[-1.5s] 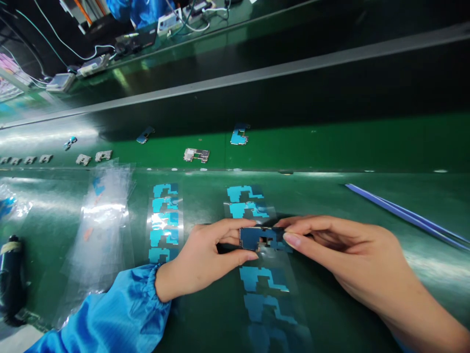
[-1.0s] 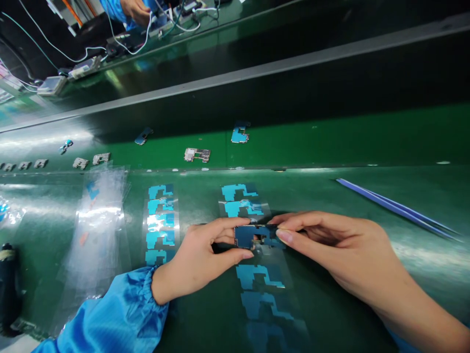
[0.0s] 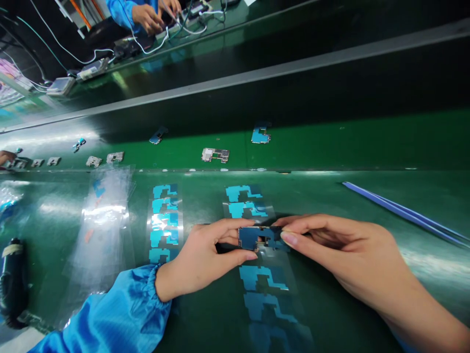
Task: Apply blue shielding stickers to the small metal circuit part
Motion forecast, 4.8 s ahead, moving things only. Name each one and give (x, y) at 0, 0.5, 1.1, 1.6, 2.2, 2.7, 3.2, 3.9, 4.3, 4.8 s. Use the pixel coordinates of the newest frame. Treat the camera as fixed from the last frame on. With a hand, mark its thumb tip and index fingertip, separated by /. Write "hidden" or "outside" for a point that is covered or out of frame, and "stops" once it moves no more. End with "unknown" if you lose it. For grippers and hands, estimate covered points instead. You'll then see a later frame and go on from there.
left hand: (257, 259)/(256, 222) (259, 258)/(257, 224) (259, 259)/(257, 226) (260, 258)/(257, 227) (260, 259)/(257, 228) (257, 257)/(259, 221) (251, 243)/(255, 229) (252, 246)/(251, 233) (259, 245)/(254, 235) (256, 244)/(249, 236)
right hand: (282, 232)/(284, 239) (281, 230)/(284, 238) (277, 231)/(283, 239) (279, 231)/(284, 237) (279, 230)/(281, 236) (284, 231)/(285, 238) (281, 235)/(281, 239) (278, 234)/(279, 242) (274, 243)/(275, 249) (275, 242)/(276, 250)

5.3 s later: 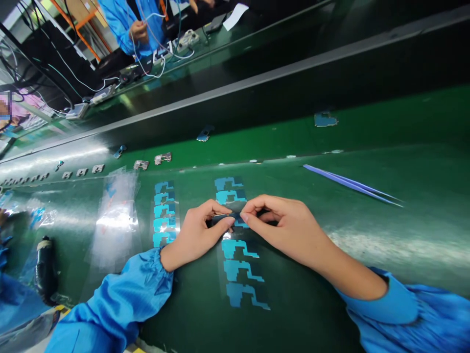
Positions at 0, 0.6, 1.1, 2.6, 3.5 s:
blue shielding sticker: (231, 218) (231, 218) (231, 219) (229, 227) (231, 223)
left hand: (234, 220)/(230, 218) (234, 221)/(231, 219) (235, 222)/(230, 220) (236, 220)/(231, 225) (225, 208)/(231, 216)
right hand: (244, 215)/(246, 222) (243, 217)/(245, 222) (245, 217)/(246, 222) (238, 221)/(236, 224) (238, 210)/(233, 214)

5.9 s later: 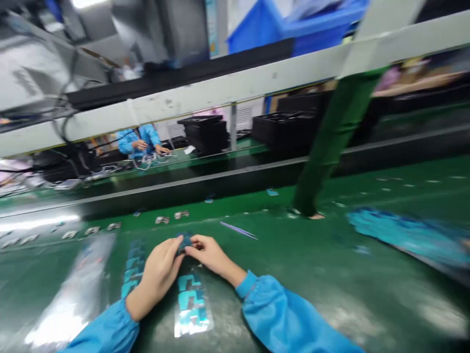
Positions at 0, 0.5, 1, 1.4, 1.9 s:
small metal circuit part: (184, 245) (179, 250) (176, 243) (165, 206) (161, 206)
blue shielding sticker: (184, 244) (179, 249) (176, 242) (165, 206) (161, 206)
left hand: (178, 254)/(183, 240) (178, 256)/(176, 234) (170, 243)/(172, 224) (170, 202)/(168, 198) (184, 289)/(180, 262)
right hand: (180, 247)/(182, 248) (183, 254)/(187, 258) (183, 253)/(185, 253) (188, 241)/(190, 240) (191, 281)/(189, 265)

